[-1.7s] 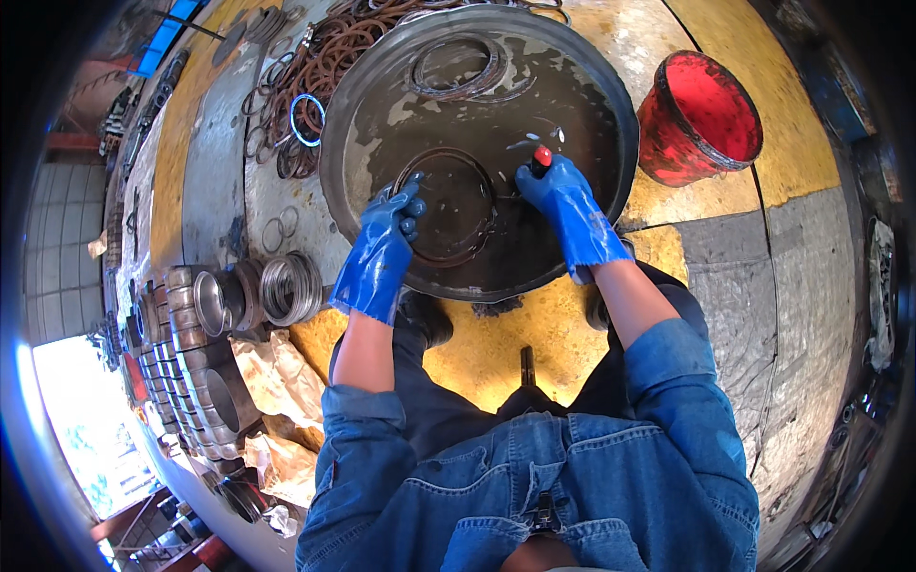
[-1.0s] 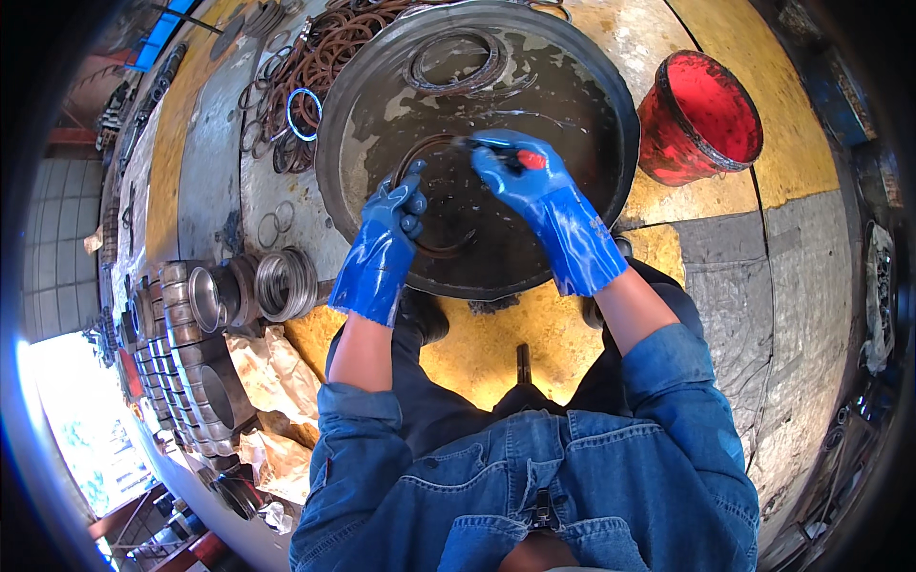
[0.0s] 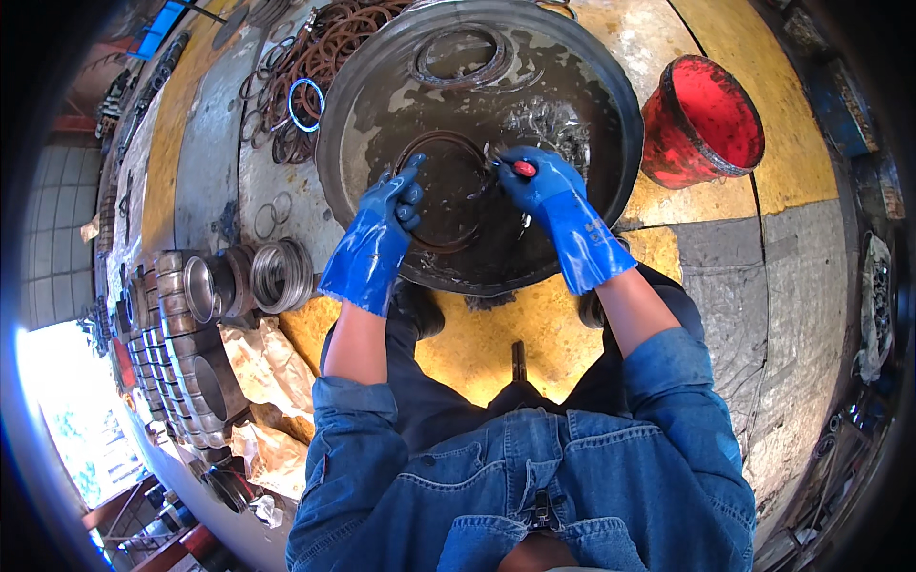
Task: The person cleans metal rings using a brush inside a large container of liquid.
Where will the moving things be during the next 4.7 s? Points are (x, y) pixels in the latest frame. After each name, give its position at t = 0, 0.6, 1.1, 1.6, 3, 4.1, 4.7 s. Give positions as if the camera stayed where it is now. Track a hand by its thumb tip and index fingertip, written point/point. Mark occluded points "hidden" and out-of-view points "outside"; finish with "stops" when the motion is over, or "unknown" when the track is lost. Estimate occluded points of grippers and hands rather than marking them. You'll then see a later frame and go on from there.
brush with red-tipped black handle: (510, 166) (507, 157) (499, 157) (510, 181) (491, 214) (507, 166) (529, 175)
thin rusty metal rings: (442, 192) (444, 191) (442, 186) (437, 174) (439, 173) (455, 177) (426, 150)
left hand: (409, 171)/(416, 160) (415, 171)/(424, 160) (413, 171)/(422, 159) (416, 173)/(423, 153) (420, 172)/(423, 152) (444, 181)/(446, 163) (380, 156)/(389, 137)
right hand: (502, 173)/(504, 159) (492, 160)/(488, 141) (486, 163)/(480, 141) (495, 185)/(498, 192) (483, 208)/(477, 215) (499, 167)/(497, 154) (500, 175)/(512, 185)

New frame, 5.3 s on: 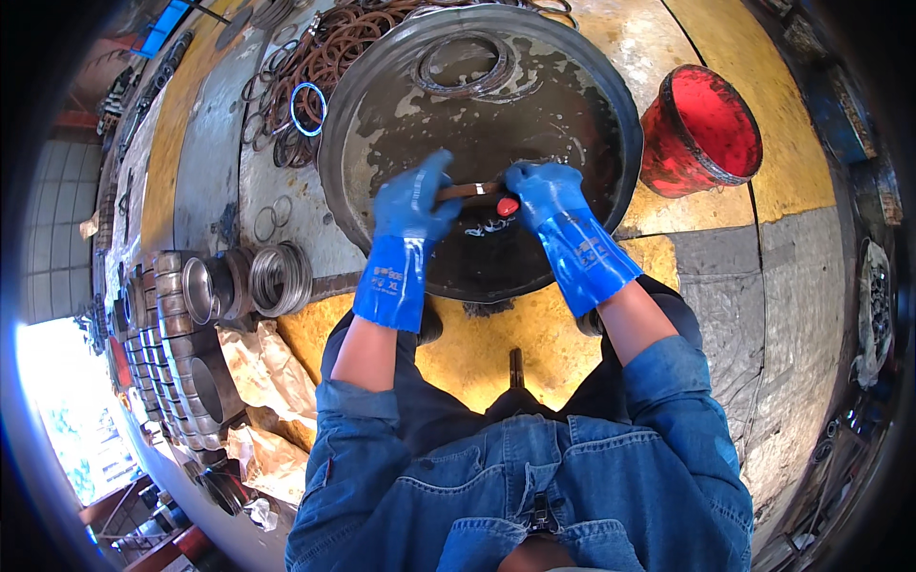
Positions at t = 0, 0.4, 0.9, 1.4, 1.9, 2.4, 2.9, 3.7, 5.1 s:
brush with red-tipped black handle: (510, 200) (536, 166) (520, 164) (506, 158) (492, 217) (503, 181) (505, 188) (514, 187) (507, 164)
thin rusty metal rings: (461, 192) (448, 204) (450, 194) (435, 189) (438, 180) (457, 184) (459, 187) (428, 168) (459, 197)
left hand: (448, 195)/(445, 159) (421, 182)/(426, 174) (431, 179)/(428, 169) (408, 176)/(411, 162) (421, 177)/(424, 159) (449, 184)/(451, 170) (450, 186)/(451, 170) (401, 169)/(405, 154) (443, 183)/(445, 176)
right hand: (517, 194)/(514, 186) (517, 165)/(512, 155) (505, 160)/(502, 165) (489, 156)/(479, 141) (480, 219)/(478, 221) (496, 185)/(497, 171) (480, 200)/(479, 196) (494, 188)/(502, 196) (483, 159)/(481, 142)

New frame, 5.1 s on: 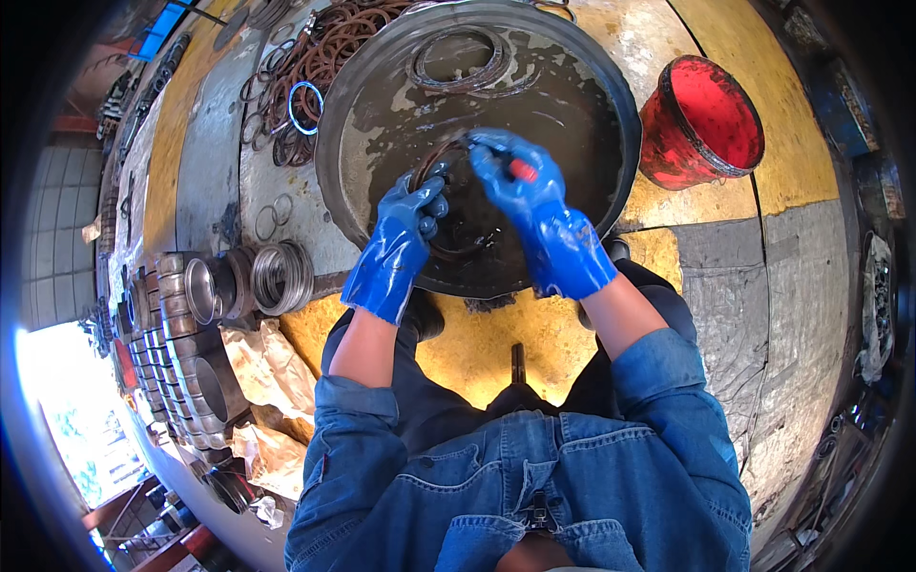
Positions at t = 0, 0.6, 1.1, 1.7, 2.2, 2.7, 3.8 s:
brush with red-tipped black handle: (501, 159) (503, 155) (503, 199) (517, 175) (489, 193) (494, 199) (505, 171)
thin rusty metal rings: (454, 193) (448, 194) (428, 181) (437, 177) (447, 183) stops
left hand: (438, 180)/(440, 172) (428, 181)/(432, 167) (410, 174)/(411, 160) (412, 175)/(419, 159) (437, 179)/(436, 166) (446, 184)/(448, 169) (437, 179)/(442, 165)
right hand: (476, 155)/(474, 138) (478, 148)/(475, 136) (489, 197)/(494, 205) (498, 177)/(498, 185) (482, 186)/(470, 172) (482, 203)/(479, 206) (494, 180)/(499, 169)

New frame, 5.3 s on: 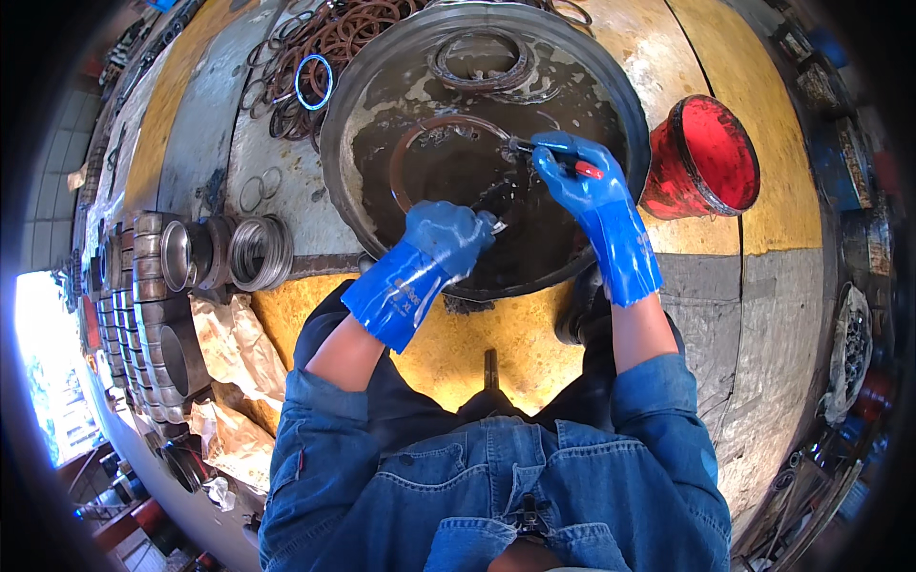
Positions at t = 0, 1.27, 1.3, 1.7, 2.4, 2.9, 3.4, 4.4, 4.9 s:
brush with red-tipped black handle: (551, 156) (621, 140) (627, 139) (631, 143) (598, 158) (556, 173) (542, 174) (523, 154) (469, 226)
thin rusty metal rings: (455, 180) (493, 193) (498, 192) outside hidden hidden hidden hidden hidden
thick rusty metal ring: (481, 61) (481, 61) (481, 61) (481, 61) (482, 65) (466, 85) (438, 190) (462, 207) (442, 224)
left hand: (478, 240)/(473, 232) (501, 256)/(510, 243) (505, 258)/(515, 243) (431, 32)/(434, 12) (450, 72)/(456, 87) (418, 98)/(426, 99) (414, 190)/(416, 186) (453, 205)/(453, 205) (440, 196)/(447, 201)
right hand: (539, 159)/(537, 144) (604, 133)/(604, 125) (607, 133)/(607, 126) (613, 135)/(614, 130) (589, 153)/(587, 149) (539, 172)/(540, 170) (528, 177)/(534, 184) (514, 150)/(507, 155) (458, 228)/(449, 216)

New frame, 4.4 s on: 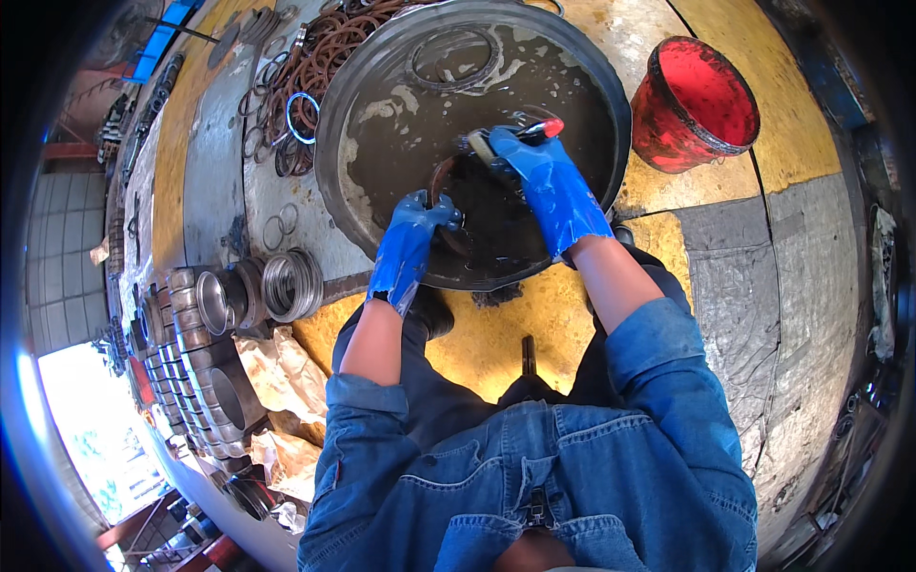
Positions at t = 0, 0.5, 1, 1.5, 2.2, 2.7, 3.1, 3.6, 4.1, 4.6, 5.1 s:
brush with red-tipped black handle: (505, 140) (468, 222) (495, 232) (485, 205) (512, 135) (523, 179) (489, 202) (471, 189) (491, 206) (494, 177) (500, 176)
thick rusty metal ring: (461, 204) (446, 224) (434, 179) (417, 170) (446, 204) (444, 183) (453, 176) (454, 193) (449, 181) (458, 182) (457, 176)
left hand: (451, 204)/(453, 205) (437, 199)/(447, 202) (401, 173)/(409, 174) (382, 165)/(389, 169) (416, 180)/(420, 186) (413, 170)/(419, 179) (431, 174)/(425, 170) (434, 173)/(432, 178) (430, 180)/(419, 170) (444, 176)/(440, 171) (441, 172)/(435, 171)
right hand: (493, 138)/(491, 145) (457, 226)/(448, 216) (492, 233)/(478, 223) (479, 201)/(473, 201) (531, 153)/(531, 149) (525, 160)/(518, 168) (477, 208)/(481, 207) (481, 198)/(454, 173) (479, 210)/(485, 213) (494, 182)/(492, 167) (478, 185)/(472, 176)

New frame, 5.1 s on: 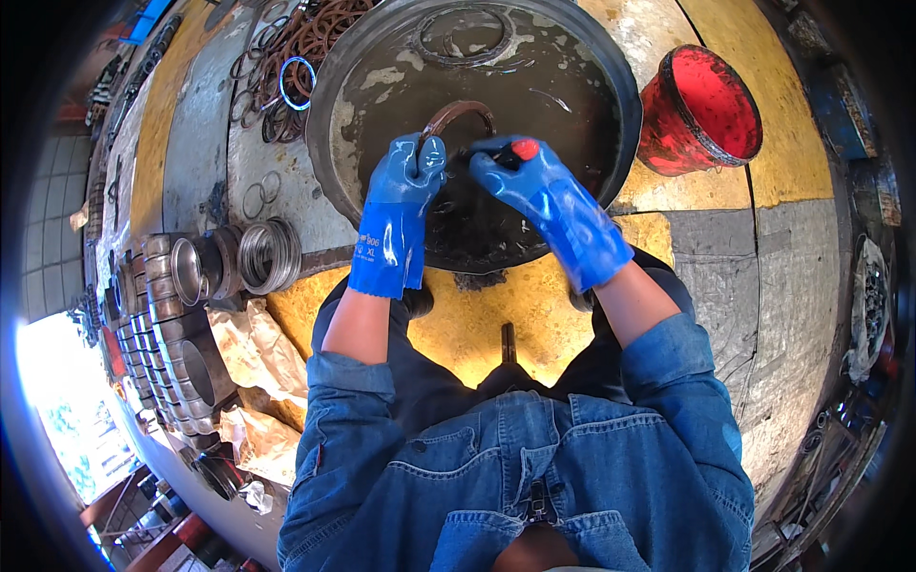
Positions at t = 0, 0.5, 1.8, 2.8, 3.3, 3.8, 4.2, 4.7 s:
brush with red-tipped black handle: (501, 157) (488, 178) (550, 147) (501, 178) (496, 139) (530, 154) (520, 154) (518, 145)
thick rusty metal ring: (454, 154) (458, 155) (438, 146) (476, 175) (448, 170) (421, 131) (409, 147) (418, 145)
left hand: (440, 148)/(432, 147) (443, 150)/(436, 145) (392, 142)/(388, 139) (467, 194)/(468, 173) (444, 179)/(441, 162) (367, 142)/(376, 126) (361, 133)/(376, 128) (361, 135)/(380, 127)
right hand: (478, 165)/(472, 155) (475, 184)/(475, 179) (539, 128)/(536, 121) (508, 177)/(508, 168) (479, 130)/(477, 137) (525, 158)/(516, 144) (502, 151)/(507, 158) (516, 138)/(508, 134)

